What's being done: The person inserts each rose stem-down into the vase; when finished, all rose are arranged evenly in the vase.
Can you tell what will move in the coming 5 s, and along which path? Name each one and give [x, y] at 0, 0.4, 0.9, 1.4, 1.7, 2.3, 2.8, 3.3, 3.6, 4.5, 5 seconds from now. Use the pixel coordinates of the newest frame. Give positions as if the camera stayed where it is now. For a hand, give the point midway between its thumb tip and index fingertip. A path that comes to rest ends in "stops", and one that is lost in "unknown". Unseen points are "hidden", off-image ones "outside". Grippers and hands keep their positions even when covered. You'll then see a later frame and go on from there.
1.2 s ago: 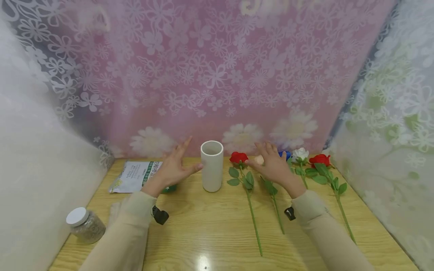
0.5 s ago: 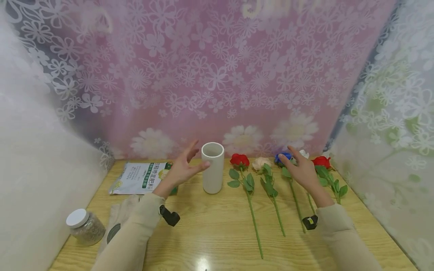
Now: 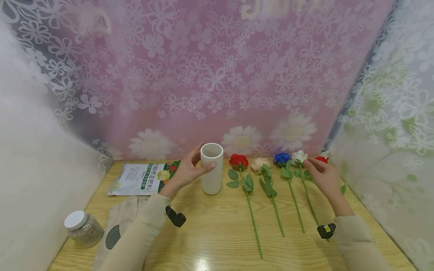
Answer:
red rose: [324, 161] [324, 161] [324, 161] [329, 186] [331, 186] [334, 186] [330, 183] [323, 162] [309, 153] [280, 129] [277, 118]
right hand: [310, 161] [327, 170] [338, 180] [340, 188] [340, 190] [341, 194] [339, 188] [324, 164] [311, 156] [284, 128] [279, 116]

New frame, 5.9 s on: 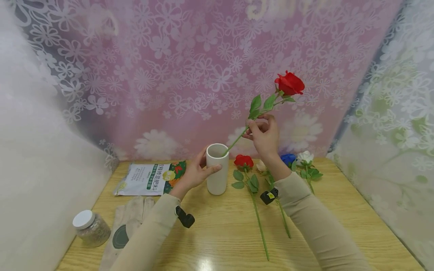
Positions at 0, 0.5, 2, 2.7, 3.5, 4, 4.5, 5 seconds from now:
red rose: [258, 117] [234, 125] [209, 149] stops
right hand: [256, 120] [234, 128] [237, 140] [278, 143] [309, 159] [317, 172] [318, 179] [317, 184]

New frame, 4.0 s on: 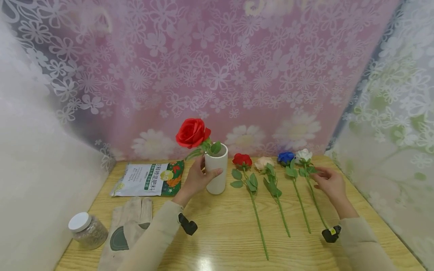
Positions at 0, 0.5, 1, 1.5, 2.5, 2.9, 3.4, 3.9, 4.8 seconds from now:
white rose: [310, 184] [310, 184] [308, 183] [309, 183] [313, 161] [305, 153] [303, 139] [290, 127] [267, 125]
right hand: [316, 170] [317, 178] [315, 182] [315, 185] [315, 162] [308, 151] [303, 139] [291, 126] [267, 126]

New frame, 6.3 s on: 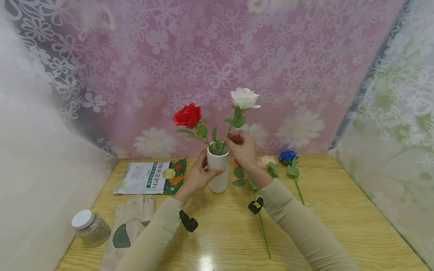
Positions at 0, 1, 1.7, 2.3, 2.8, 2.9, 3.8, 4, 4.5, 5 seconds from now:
right hand: [231, 138] [230, 142] [273, 143] [291, 154] [300, 166] [301, 170] [302, 181] [302, 183] [301, 182] [301, 177]

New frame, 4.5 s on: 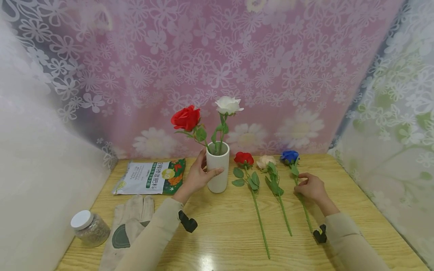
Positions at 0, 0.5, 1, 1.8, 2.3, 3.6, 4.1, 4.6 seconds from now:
blue rose: [297, 183] [296, 180] [289, 166] [282, 150] [286, 136] [270, 117] [254, 126] [246, 129]
right hand: [301, 182] [301, 177] [293, 165] [286, 149] [289, 136] [267, 120] [252, 128] [243, 133]

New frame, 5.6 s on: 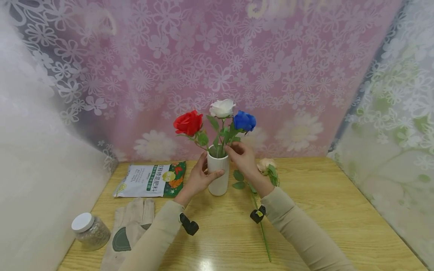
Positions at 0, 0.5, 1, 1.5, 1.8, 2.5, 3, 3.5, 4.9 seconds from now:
peach rose: [273, 178] [273, 178] [273, 178] [273, 178] [273, 178] [273, 178] [273, 178] [277, 192] [279, 189]
right hand: [231, 146] [234, 146] [254, 148] [276, 153] [283, 157] [287, 175] [285, 182] [282, 186] [282, 186]

